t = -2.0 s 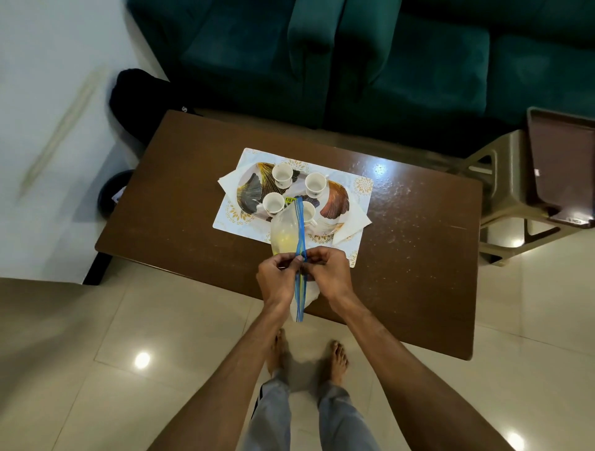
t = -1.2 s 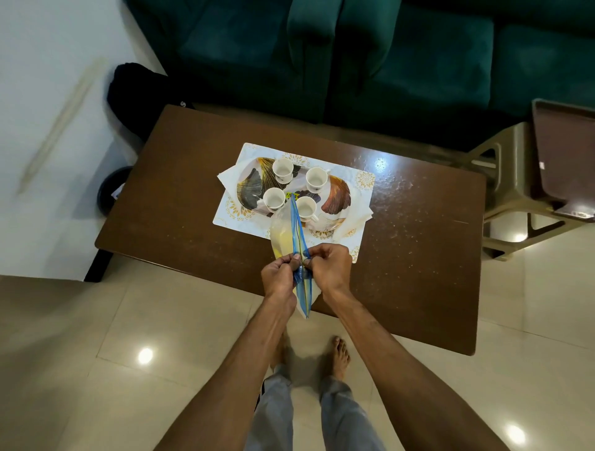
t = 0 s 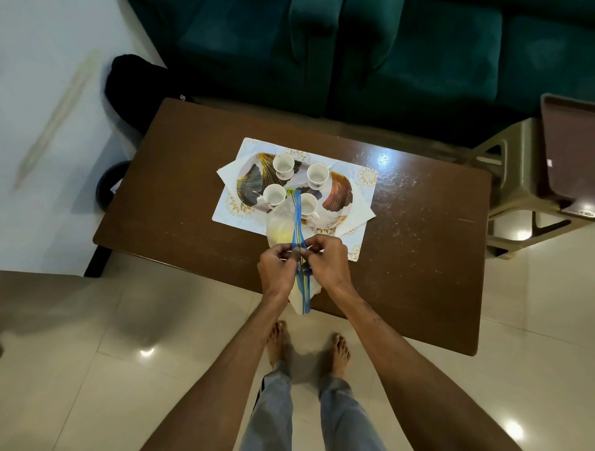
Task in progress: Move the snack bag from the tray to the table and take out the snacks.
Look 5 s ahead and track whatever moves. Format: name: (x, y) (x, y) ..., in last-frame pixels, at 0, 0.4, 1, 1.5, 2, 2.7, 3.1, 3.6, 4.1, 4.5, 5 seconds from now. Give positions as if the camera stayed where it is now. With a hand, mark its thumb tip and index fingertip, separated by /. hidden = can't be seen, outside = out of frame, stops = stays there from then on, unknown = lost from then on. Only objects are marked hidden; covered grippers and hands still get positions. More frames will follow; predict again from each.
clear zip bag with blue seal: (294, 249) (299, 246) (292, 253) (294, 248) (305, 252) (299, 247) (318, 247) (337, 244) (339, 239) (337, 241) (327, 260)
yellow Zoff snack packet: (283, 236) (295, 247) (287, 251) (286, 258) (291, 251) (292, 249) (374, 225) (392, 219) (382, 239) (388, 239) (388, 239)
yellow Zoff snack packet: hidden hidden hidden hidden hidden hidden (298, 258) (316, 261) (325, 249) (324, 252) (312, 261)
left hand: (296, 248)/(295, 246) (274, 246)/(273, 247) (251, 251)/(251, 247) (271, 242)/(270, 249) (271, 240)/(270, 235) (281, 229)/(279, 223) (289, 227)/(291, 220) (311, 225)/(308, 216) (310, 222)/(307, 210) (310, 225)/(306, 213) (302, 238)/(303, 225)
right hand: (301, 251)/(302, 247) (324, 244)/(322, 241) (339, 252)/(337, 242) (297, 246)/(286, 243) (295, 251)/(302, 244) (302, 248)/(306, 240) (385, 236)/(383, 227) (403, 231)/(401, 226) (391, 267)/(376, 244) (375, 216)/(368, 209) (310, 259)/(320, 256)

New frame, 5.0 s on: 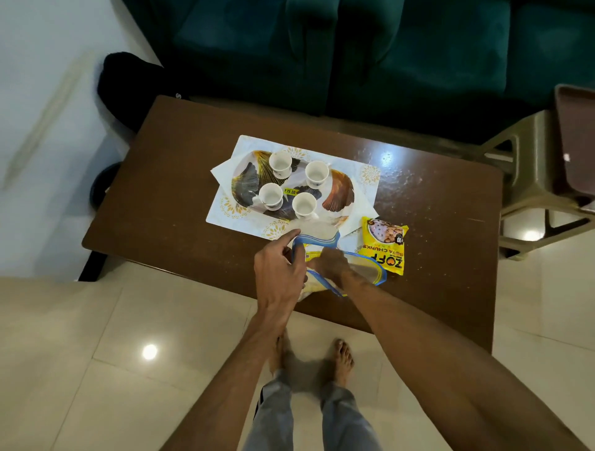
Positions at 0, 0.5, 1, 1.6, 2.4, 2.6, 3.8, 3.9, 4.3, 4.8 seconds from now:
clear zip bag with blue seal: (325, 265) (322, 263) (313, 261) (313, 242) (332, 248) (333, 250) (307, 268) (307, 256) (289, 247) (239, 235)
yellow Zoff snack packet: (311, 265) (304, 252) (316, 238) (296, 234) (372, 236) (364, 237) (350, 246) stops
left hand: (297, 241)/(299, 226) (289, 240)/(287, 228) (288, 227)/(294, 235) (288, 238)/(298, 239) (307, 234)/(308, 228) (305, 235)/(306, 227) (301, 226)/(311, 225) (288, 214)/(294, 211) (241, 253)/(232, 229) (191, 241)/(189, 233)
right hand: (308, 263)/(319, 259) (313, 254)/(311, 247) (333, 235)/(328, 224) (320, 257)/(306, 223) (387, 252)/(386, 231) (356, 268)/(355, 253) (348, 230)/(342, 212) (350, 222)/(346, 208) (328, 216)/(326, 205) (286, 241)/(286, 206)

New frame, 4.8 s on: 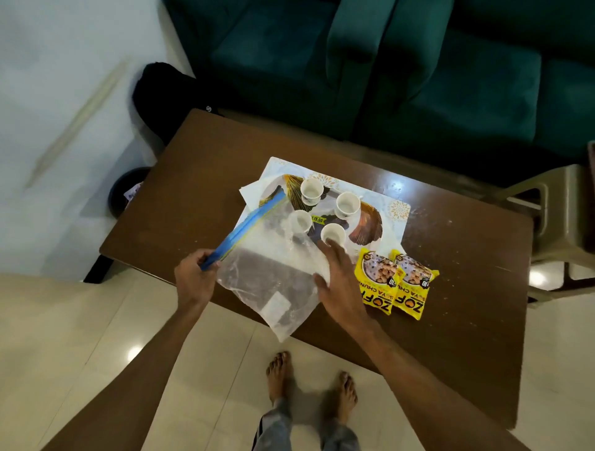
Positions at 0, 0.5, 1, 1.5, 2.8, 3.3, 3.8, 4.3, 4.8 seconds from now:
clear zip bag with blue seal: (270, 265) (253, 271) (250, 275) (249, 277) outside (38, 126) (129, 172) (149, 190) (135, 172)
left hand: (219, 265)/(218, 256) (228, 282)/(214, 262) (254, 310)/(241, 284) (247, 305)/(218, 308) outside (13, 153)/outside (118, 184)/(115, 179) (135, 206)/(137, 199) (100, 180)/(100, 170)
right hand: (318, 276)/(322, 241) (288, 300)/(288, 268) (294, 302)/(298, 274) (284, 282)/(303, 254) (37, 202)/(43, 172) (47, 153)/(63, 134) (128, 186)/(146, 172) (147, 200)/(156, 199) (108, 171)/(119, 163)

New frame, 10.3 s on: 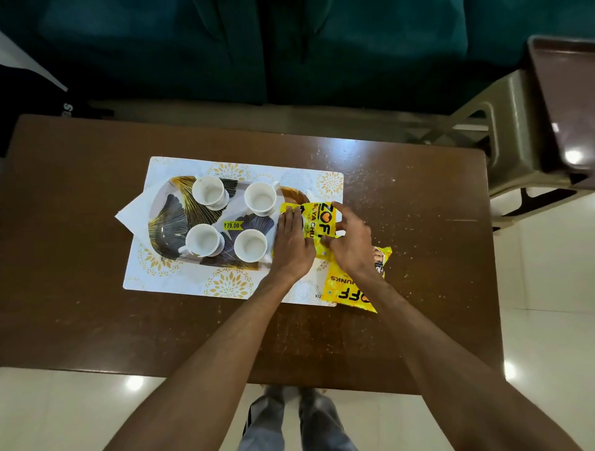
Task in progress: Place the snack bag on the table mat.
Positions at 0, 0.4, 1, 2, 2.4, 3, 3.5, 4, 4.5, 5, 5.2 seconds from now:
yellow Zoff snack packet: (356, 279) (356, 279) (356, 279) (367, 295) (336, 305) (137, 248) (126, 214) (148, 217) stops
left hand: (304, 236)/(292, 207) (308, 237)/(292, 209) (300, 253)/(291, 219) (353, 297)/(344, 283) (325, 304)/(314, 277) (122, 258)/(119, 242) (115, 215)/(112, 202) (138, 213)/(132, 208) (140, 215)/(130, 212) (138, 222)/(116, 209) (122, 229)/(101, 221)
right hand: (321, 240)/(333, 204) (323, 238)/(332, 202) (328, 242)/(341, 212) (379, 304)/(387, 296) (361, 301)/(362, 284) (163, 263)/(177, 245) (161, 231)/(158, 217) (181, 229)/(183, 216) (219, 242)/(218, 230) (215, 241)/(212, 233) (217, 250)/(215, 241)

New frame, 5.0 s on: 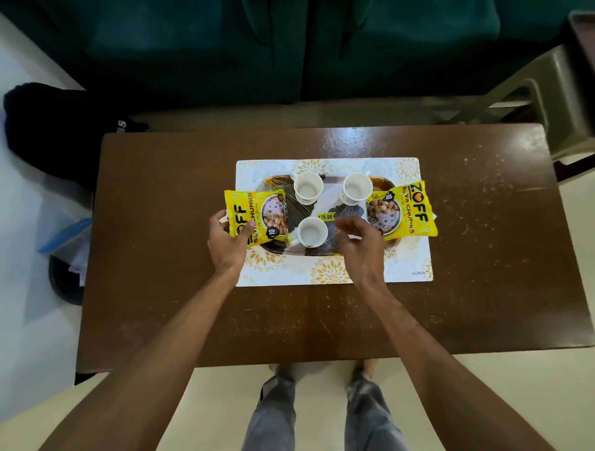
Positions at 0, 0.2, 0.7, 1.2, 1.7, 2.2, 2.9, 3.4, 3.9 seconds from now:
left hand: (253, 221)/(226, 212) (245, 228)/(217, 224) (264, 256)/(264, 253) (275, 253)/(264, 245) (277, 252)/(268, 247) (216, 228)/(207, 225) (228, 233)/(235, 224) (228, 232)/(222, 220) (225, 239)/(222, 227)
right hand: (339, 229)/(335, 222) (341, 237)/(337, 229) (381, 253)/(386, 257) (383, 251)/(389, 249) (384, 249)/(391, 249) (396, 244)/(398, 254) (398, 244)/(400, 248) (418, 245)/(421, 248) (407, 242)/(411, 241)

